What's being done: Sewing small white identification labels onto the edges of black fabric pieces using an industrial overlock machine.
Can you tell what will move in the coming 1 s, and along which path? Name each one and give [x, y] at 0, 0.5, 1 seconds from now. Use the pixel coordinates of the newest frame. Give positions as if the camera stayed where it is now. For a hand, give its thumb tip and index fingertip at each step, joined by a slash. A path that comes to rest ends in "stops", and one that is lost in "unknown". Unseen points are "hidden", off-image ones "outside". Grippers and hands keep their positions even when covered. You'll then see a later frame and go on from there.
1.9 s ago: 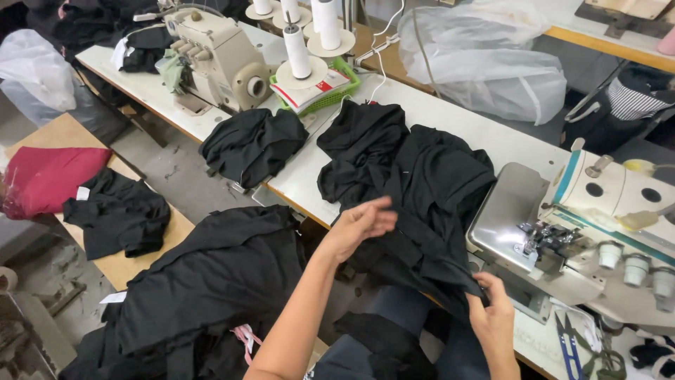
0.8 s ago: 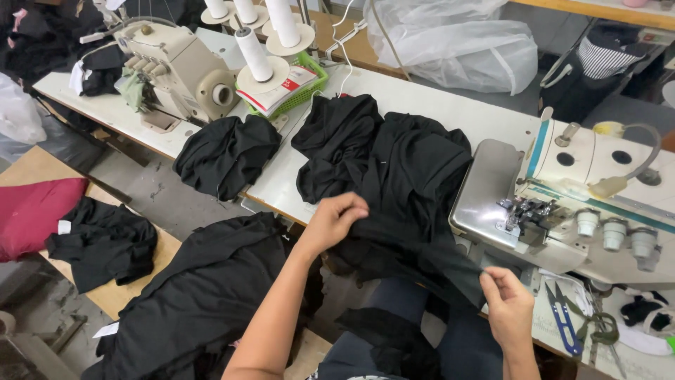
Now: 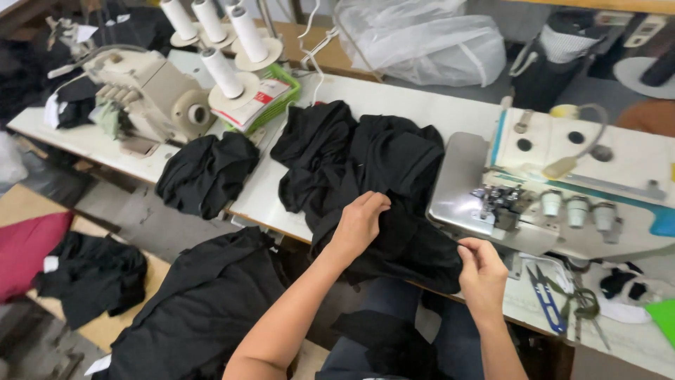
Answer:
black fabric garment piece: [395, 234] [430, 242] [426, 251]
left hand: [386, 203]/[388, 207] [456, 200]/[456, 198] [441, 211]/[453, 219]
right hand: [465, 248]/[460, 244] [507, 251]/[505, 246] [487, 252]/[492, 241]

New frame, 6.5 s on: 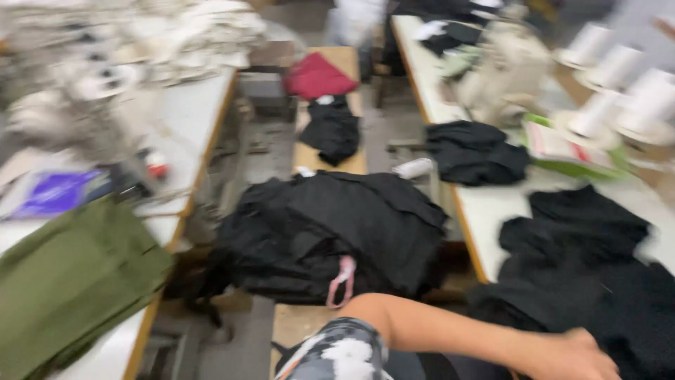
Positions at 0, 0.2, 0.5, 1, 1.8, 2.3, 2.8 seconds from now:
black fabric garment piece: [601, 311] outside outside outside outside outside [599, 359]

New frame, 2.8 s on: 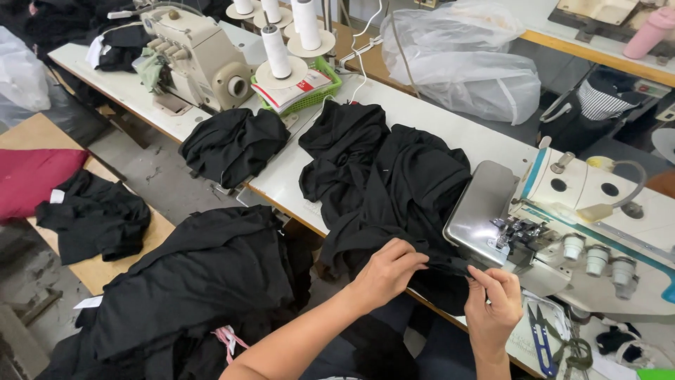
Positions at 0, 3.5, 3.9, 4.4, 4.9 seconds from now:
black fabric garment piece: [395, 237] [413, 217] [402, 218] [409, 216] [411, 210]
left hand: [423, 263]/[426, 258] [369, 169]/[368, 155] [440, 241]/[456, 234] [460, 232]/[464, 233] [472, 229]/[477, 236]
right hand: [473, 270]/[472, 268] [486, 235]/[480, 221] [497, 261]/[492, 254] [486, 255]/[493, 248] [482, 255]/[485, 252]

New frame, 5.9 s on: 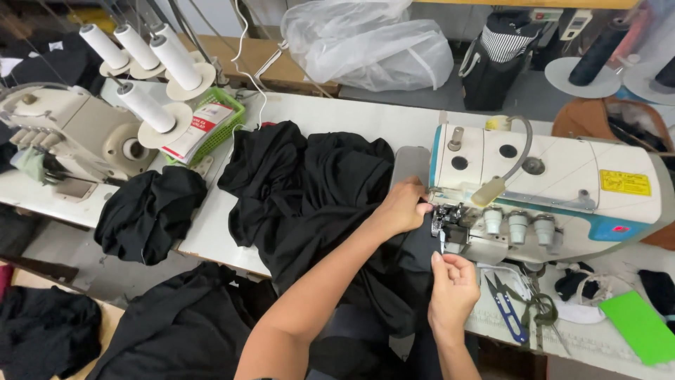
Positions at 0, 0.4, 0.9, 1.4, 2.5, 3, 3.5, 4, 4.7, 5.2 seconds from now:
black fabric garment piece: [374, 259] [378, 257] [361, 238] [369, 253] [299, 265] [358, 239] [374, 240] [366, 210] stops
left hand: [431, 206]/[425, 203] [430, 202]/[427, 201] [419, 215]/[425, 204] [387, 200]/[386, 198] [251, 271]/[255, 280] [397, 178]/[394, 179] [421, 207]/[418, 204] [421, 186]/[425, 188] stops
right hand: [439, 255]/[445, 258] [440, 252]/[445, 256] [440, 254]/[444, 252] [403, 284]/[412, 268] [371, 259]/[366, 253] [424, 278]/[423, 269] [427, 275]/[423, 275] [441, 256]/[435, 265] stops

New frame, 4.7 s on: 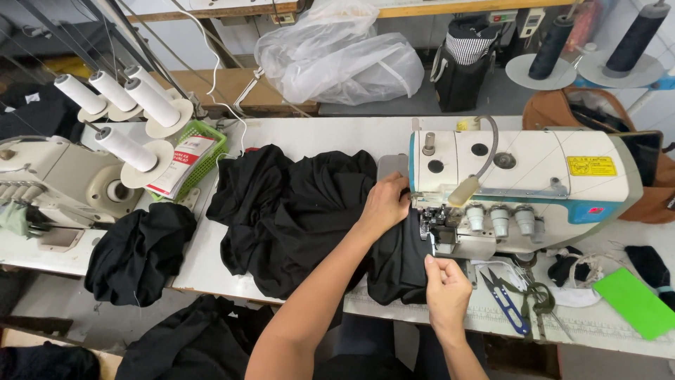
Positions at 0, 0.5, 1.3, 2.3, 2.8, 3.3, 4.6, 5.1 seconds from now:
black fabric garment piece: [348, 224] [348, 223] [344, 222] [358, 249] [359, 240] [361, 248] [351, 244] [349, 245]
left hand: [403, 194]/[402, 197] [402, 196]/[403, 197] [405, 189]/[407, 187] [305, 229]/[304, 221] [369, 263]/[378, 262] [426, 310]/[416, 290] [411, 290]/[416, 286] [413, 292]/[418, 290]
right hand: [430, 258]/[424, 267] [429, 258]/[424, 268] [425, 259]/[426, 263] [415, 303]/[409, 292] [425, 295]/[425, 288] [435, 303]/[419, 296] [432, 277]/[428, 273] [425, 274]/[423, 276]

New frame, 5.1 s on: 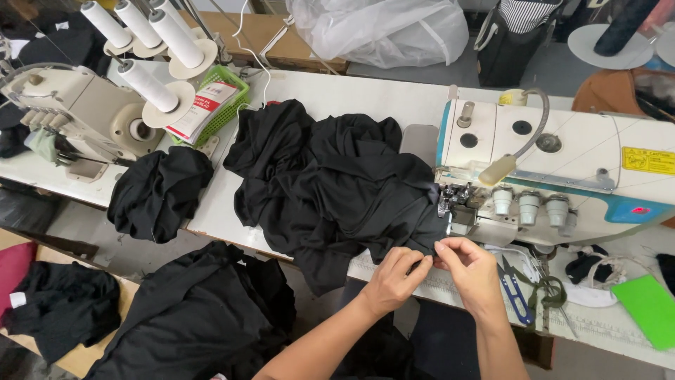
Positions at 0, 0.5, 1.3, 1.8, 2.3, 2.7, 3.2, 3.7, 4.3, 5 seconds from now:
left hand: [424, 260]/[429, 258] [419, 260]/[425, 259] [422, 254]/[429, 252] [423, 259]/[434, 249] [426, 245]/[432, 241] [422, 242]/[428, 237] [425, 237]/[429, 231] [422, 235]/[426, 232] [430, 256]/[430, 253] [413, 248]/[427, 255]
right hand: [437, 245]/[436, 247] [440, 245]/[436, 247] [438, 245]/[439, 252] [438, 246]/[445, 251] [440, 242]/[448, 235] [441, 244]/[447, 237] [437, 240]/[436, 233] [435, 239]/[438, 235] [426, 256]/[425, 248] [419, 251]/[416, 250]

